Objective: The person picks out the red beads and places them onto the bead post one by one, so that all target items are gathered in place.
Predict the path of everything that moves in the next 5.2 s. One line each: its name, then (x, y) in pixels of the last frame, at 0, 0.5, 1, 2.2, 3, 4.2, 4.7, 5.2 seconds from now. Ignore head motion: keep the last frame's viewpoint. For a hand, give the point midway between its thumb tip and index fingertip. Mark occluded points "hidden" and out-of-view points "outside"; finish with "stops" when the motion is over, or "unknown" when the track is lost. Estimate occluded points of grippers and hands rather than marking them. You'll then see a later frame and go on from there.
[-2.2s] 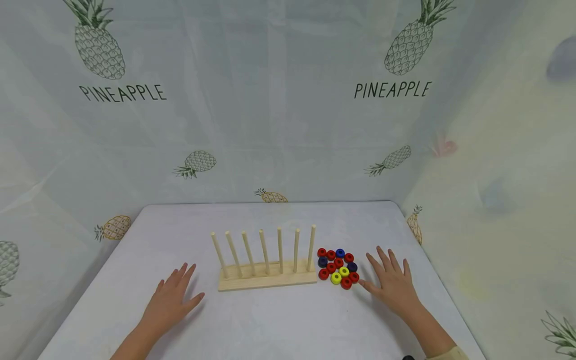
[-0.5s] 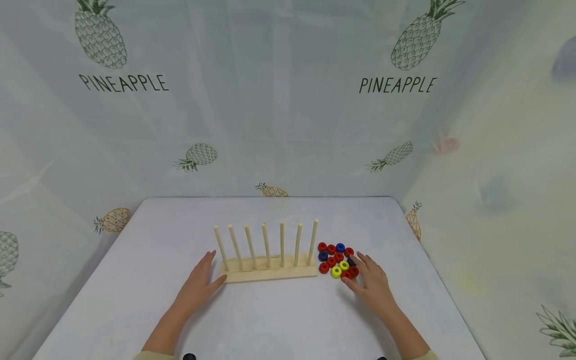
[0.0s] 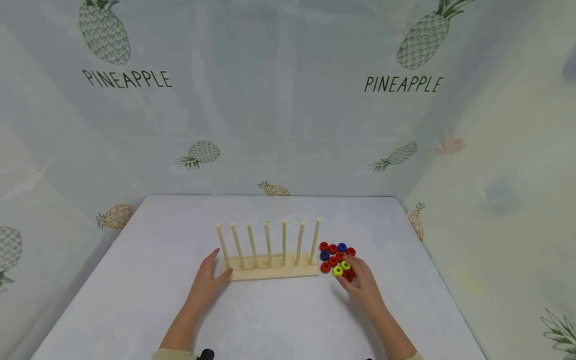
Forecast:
red ring bead: (326, 267) (326, 267) (326, 267) (326, 267) (326, 267) (326, 269) (326, 267) (314, 266)
left hand: (223, 263) (227, 265) (228, 270) (230, 274) stops
right hand: (342, 270) (332, 270) (326, 271) (327, 270) (326, 272) (327, 273) (328, 270) (315, 270)

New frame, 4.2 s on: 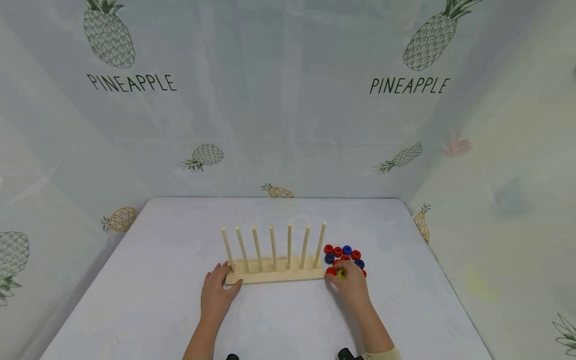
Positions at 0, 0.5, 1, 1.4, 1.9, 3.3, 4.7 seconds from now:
red ring bead: (331, 271) (331, 269) (319, 269) (310, 262) (302, 253) (277, 222) (269, 216)
right hand: (332, 276) (333, 272) (320, 273) (311, 266) (302, 256) (277, 226) (268, 218)

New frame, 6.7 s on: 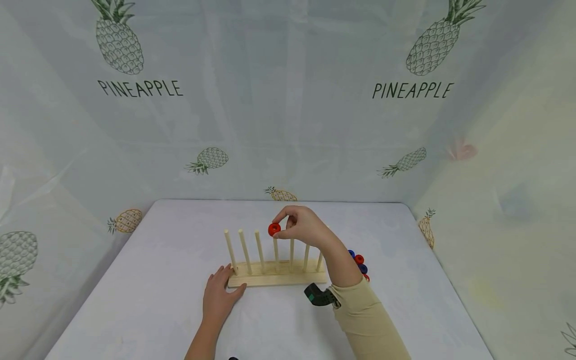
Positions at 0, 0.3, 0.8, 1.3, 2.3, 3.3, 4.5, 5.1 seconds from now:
red ring bead: (275, 230) (274, 230) (274, 231) (274, 231) (274, 232) (280, 269) stops
right hand: (274, 233) (274, 234) (273, 235) (273, 235) (273, 235) (274, 235) (283, 237) (298, 254)

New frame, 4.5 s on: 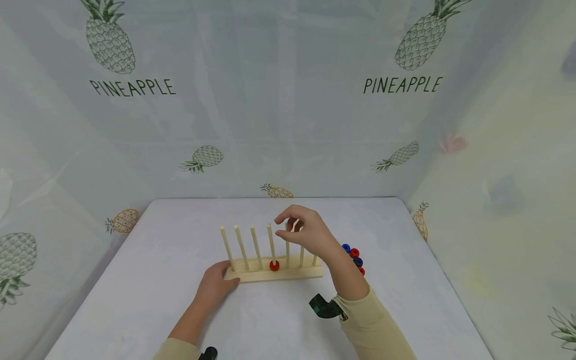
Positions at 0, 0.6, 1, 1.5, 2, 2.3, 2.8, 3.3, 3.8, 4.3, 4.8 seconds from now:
right hand: (277, 232) (291, 248) (299, 256) (304, 266) (306, 272) (310, 278) (325, 284) (341, 284) (350, 282) (355, 282) (357, 283)

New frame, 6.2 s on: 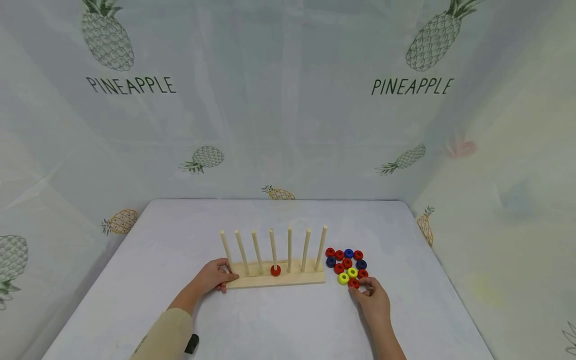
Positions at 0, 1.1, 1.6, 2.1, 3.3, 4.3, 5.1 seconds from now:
red ring bead: (354, 284) (343, 284) (333, 275) (318, 275) (290, 253) (279, 232) (273, 226)
right hand: (360, 290) (347, 287) (334, 279) (319, 279) (290, 258) (279, 237) (273, 229)

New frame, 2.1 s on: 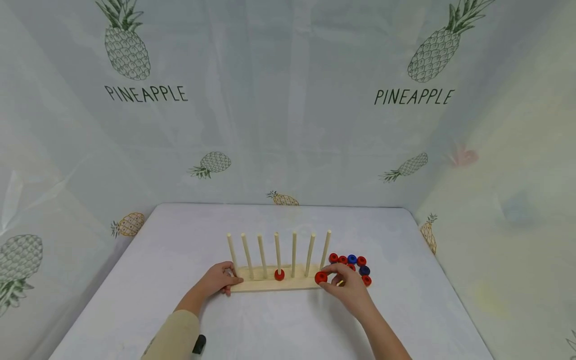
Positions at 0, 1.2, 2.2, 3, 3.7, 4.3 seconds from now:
red ring bead: (321, 278) (294, 255) (284, 235) (278, 229) stops
right hand: (322, 282) (295, 260) (284, 239) (278, 231) stops

